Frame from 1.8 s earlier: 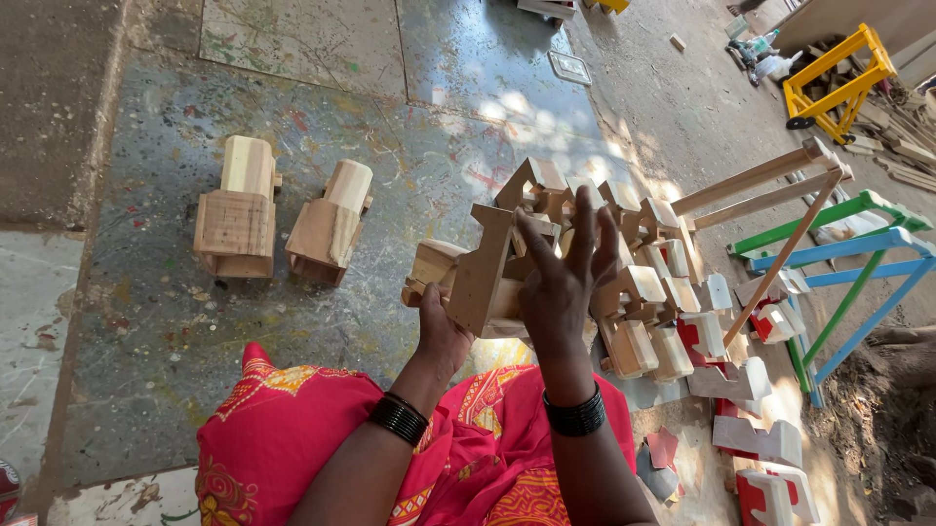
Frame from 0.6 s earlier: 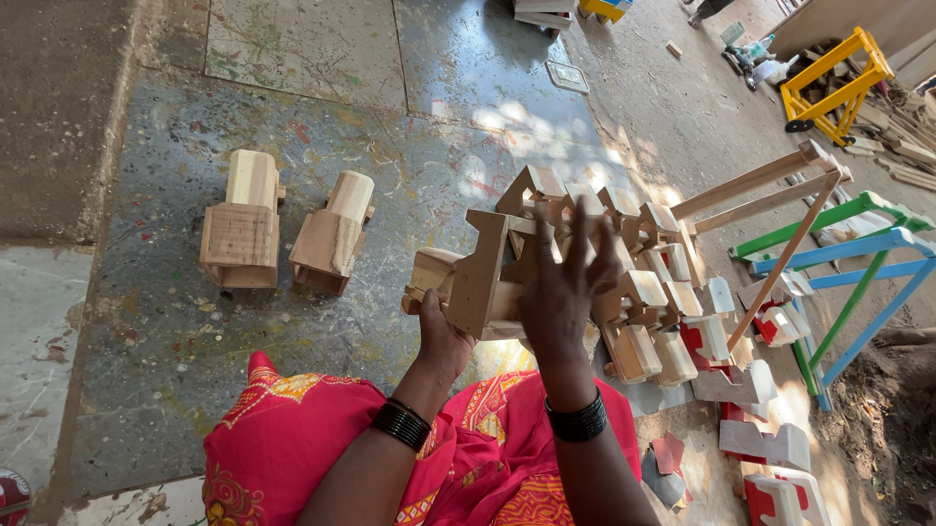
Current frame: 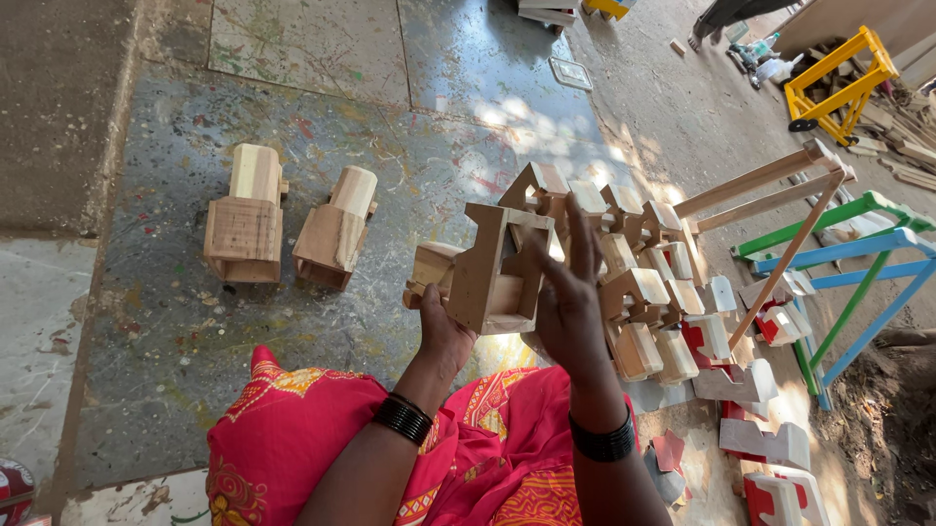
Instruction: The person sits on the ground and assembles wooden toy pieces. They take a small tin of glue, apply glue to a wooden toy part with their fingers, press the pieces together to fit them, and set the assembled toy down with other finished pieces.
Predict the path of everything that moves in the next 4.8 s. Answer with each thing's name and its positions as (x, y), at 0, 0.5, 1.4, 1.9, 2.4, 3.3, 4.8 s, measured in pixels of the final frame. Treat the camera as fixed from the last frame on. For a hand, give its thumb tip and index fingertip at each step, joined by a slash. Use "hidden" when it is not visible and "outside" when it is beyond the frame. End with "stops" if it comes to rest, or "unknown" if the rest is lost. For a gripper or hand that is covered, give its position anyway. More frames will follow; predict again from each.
unpainted wooden toy truck: (480, 273) (480, 274) (486, 277) (488, 286) (487, 289) (463, 292) (495, 300)
left hand: (442, 277)/(461, 272) (442, 276)/(464, 269) (453, 266)/(475, 252) (450, 270)/(474, 253) (444, 275)/(466, 260) (439, 287)/(458, 278) (458, 291)/(478, 277)
right hand: (554, 285)/(521, 232) (595, 284)/(579, 229) (630, 312)/(608, 278) (618, 321)/(583, 288) (647, 297)/(621, 286) (585, 319)/(568, 305) (633, 340)/(607, 328)

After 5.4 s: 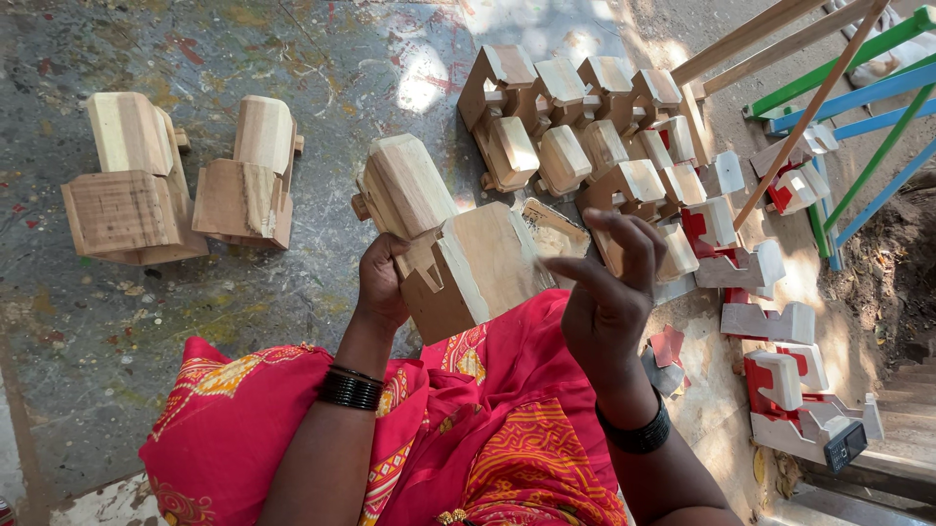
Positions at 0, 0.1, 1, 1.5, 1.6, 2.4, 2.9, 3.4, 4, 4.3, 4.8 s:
left hand: (401, 242)/(426, 218) (401, 241)/(426, 218) (403, 241)/(429, 218) (405, 242)/(432, 218) (405, 241)/(431, 218) (400, 241)/(427, 215) (404, 242)/(430, 217) (401, 240)/(429, 214) (407, 240)/(437, 213) (416, 242)/(452, 221) (410, 239)/(439, 221)
right hand: (590, 280)/(555, 271) (592, 283)/(562, 278) (596, 275)/(561, 260) (585, 262)/(551, 263) (581, 262)/(544, 260) (590, 277)/(554, 294) (568, 244)/(541, 239) (570, 325)/(520, 300) (540, 314)/(490, 314) (558, 283)/(489, 260) (547, 287)/(495, 292)

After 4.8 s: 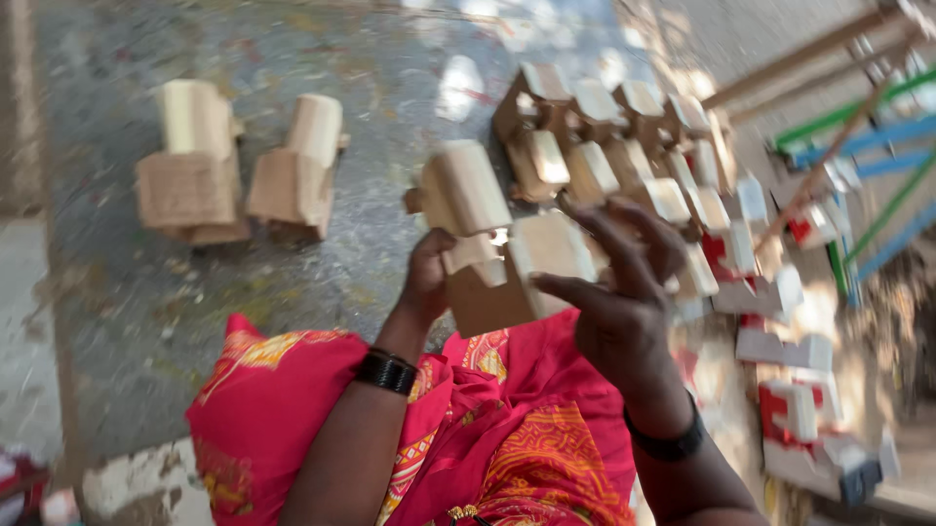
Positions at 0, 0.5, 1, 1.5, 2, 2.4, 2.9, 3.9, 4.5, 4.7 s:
unpainted wooden toy truck: (493, 243) (492, 261) (499, 267) (514, 255) (492, 249) (500, 251) (499, 268) (470, 258) (467, 240) (468, 226)
left hand: (447, 235)/(475, 220) (458, 248)/(465, 227) (468, 276)/(442, 241) (502, 293)/(431, 238) (411, 245)/(442, 225) (415, 254)/(443, 230) (458, 281)/(450, 234) (418, 282)/(421, 228) (404, 247)/(406, 226) (403, 224)/(407, 214)
right hand: (591, 275)/(543, 277) (612, 319)/(667, 240) (564, 313)/(575, 218) (552, 294)/(518, 243) (517, 261)/(478, 249) (519, 261)/(480, 256) (525, 303)/(487, 257) (540, 306)/(579, 192) (532, 277)/(581, 154) (523, 250)/(563, 130)

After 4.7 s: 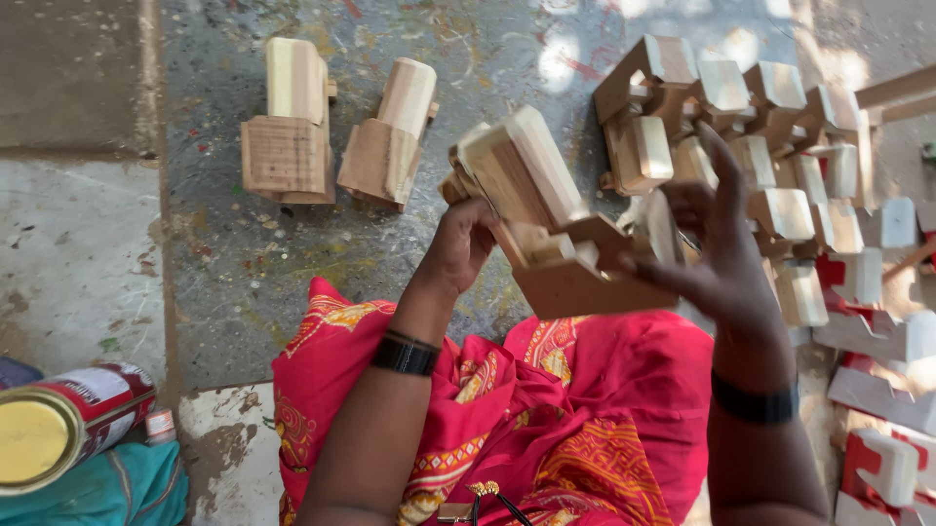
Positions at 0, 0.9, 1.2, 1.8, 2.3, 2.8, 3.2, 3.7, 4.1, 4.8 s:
unpainted wooden toy truck: (556, 222) (591, 108) (582, 116) stops
unpainted wooden toy truck: (388, 136) (388, 136) (388, 136) (388, 136) (388, 136) (388, 136) (388, 136) (388, 136) (388, 136) (477, 199)
left hand: (488, 212)/(494, 202) (536, 213)/(544, 204) (546, 447)/(601, 453) (476, 390)/(473, 362) (323, 160)/(408, 100) (469, 198)/(514, 173) (499, 225)/(533, 193) (576, 246)/(539, 181) (402, 176)/(354, 91) (504, 251)/(411, 205)
right hand: (625, 271)/(700, 137) (579, 104)/(650, 37) (605, 155)/(660, 94) (672, 258)/(732, 231) (649, 251)/(685, 225) (561, 273)/(667, 225) (609, 249)/(645, 219) (595, 243)/(658, 229) (635, 240)/(641, 219) (773, 271)/(767, 258)

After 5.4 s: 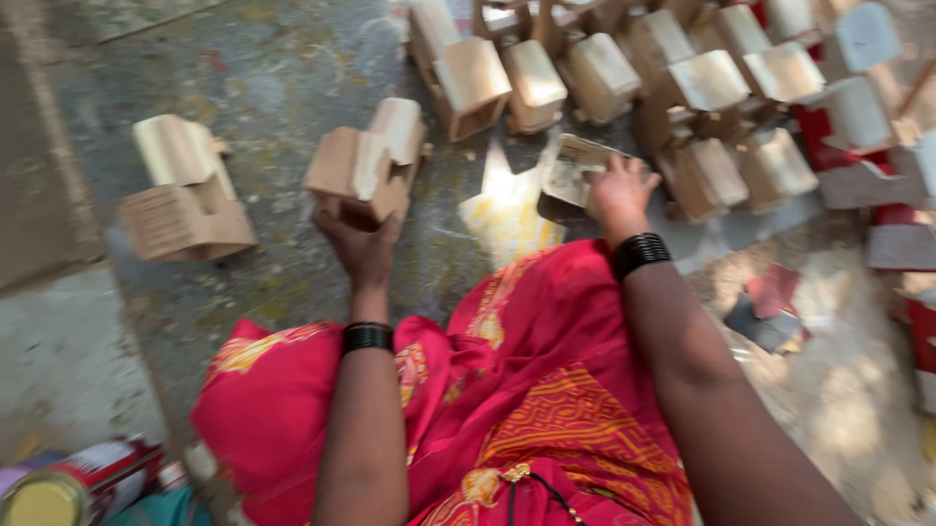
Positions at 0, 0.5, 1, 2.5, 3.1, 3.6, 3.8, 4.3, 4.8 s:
unpainted wooden toy truck: (367, 164) (344, 197) (351, 199) (386, 143) (412, 196) stops
left hand: (398, 204)/(325, 185) (312, 191)/(263, 201) (349, 192)/(336, 191) (422, 177)/(400, 139) (414, 214)/(431, 212) (425, 217)/(437, 214) stops
right hand: (594, 183)/(588, 173) (585, 179)/(571, 162) (585, 177)/(568, 156) (482, 146)/(473, 100) (491, 176)/(461, 137) (508, 157)/(463, 144) (506, 161)/(465, 150) (501, 170)/(465, 149) (502, 158)/(459, 149)

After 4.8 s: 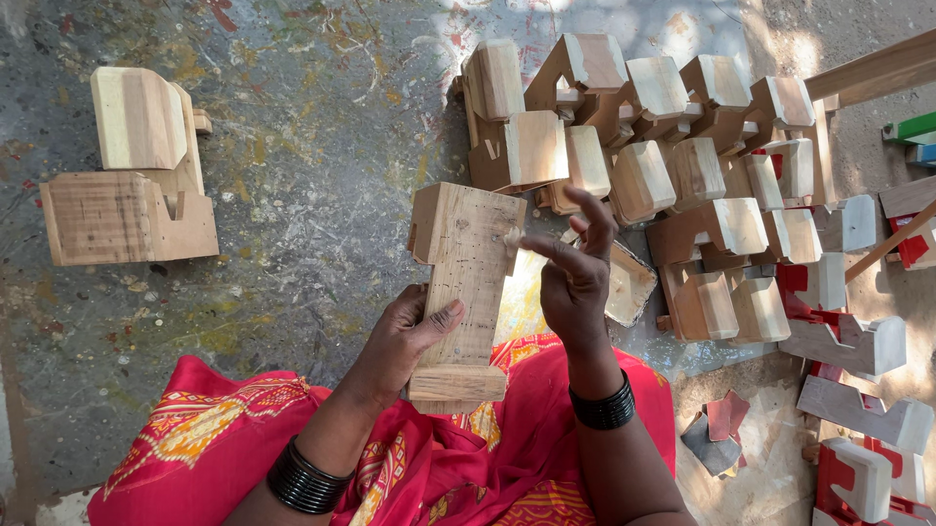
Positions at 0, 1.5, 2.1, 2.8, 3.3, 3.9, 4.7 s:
unpainted wooden toy truck: (467, 292) (466, 286) (465, 282) (449, 283) (456, 280) (486, 279) (478, 274)
left hand: (456, 307)/(465, 296) (460, 305)/(469, 298) (462, 303)/(474, 303) (447, 303)/(457, 296) (453, 299)/(470, 297) (464, 337)/(487, 301) (464, 330)/(474, 294)
right hand: (553, 263)/(519, 248) (561, 257)/(518, 221) (573, 239)/(529, 198) (658, 289)/(633, 256) (629, 295)/(611, 258) (610, 320)/(606, 276) (534, 315)/(487, 290)

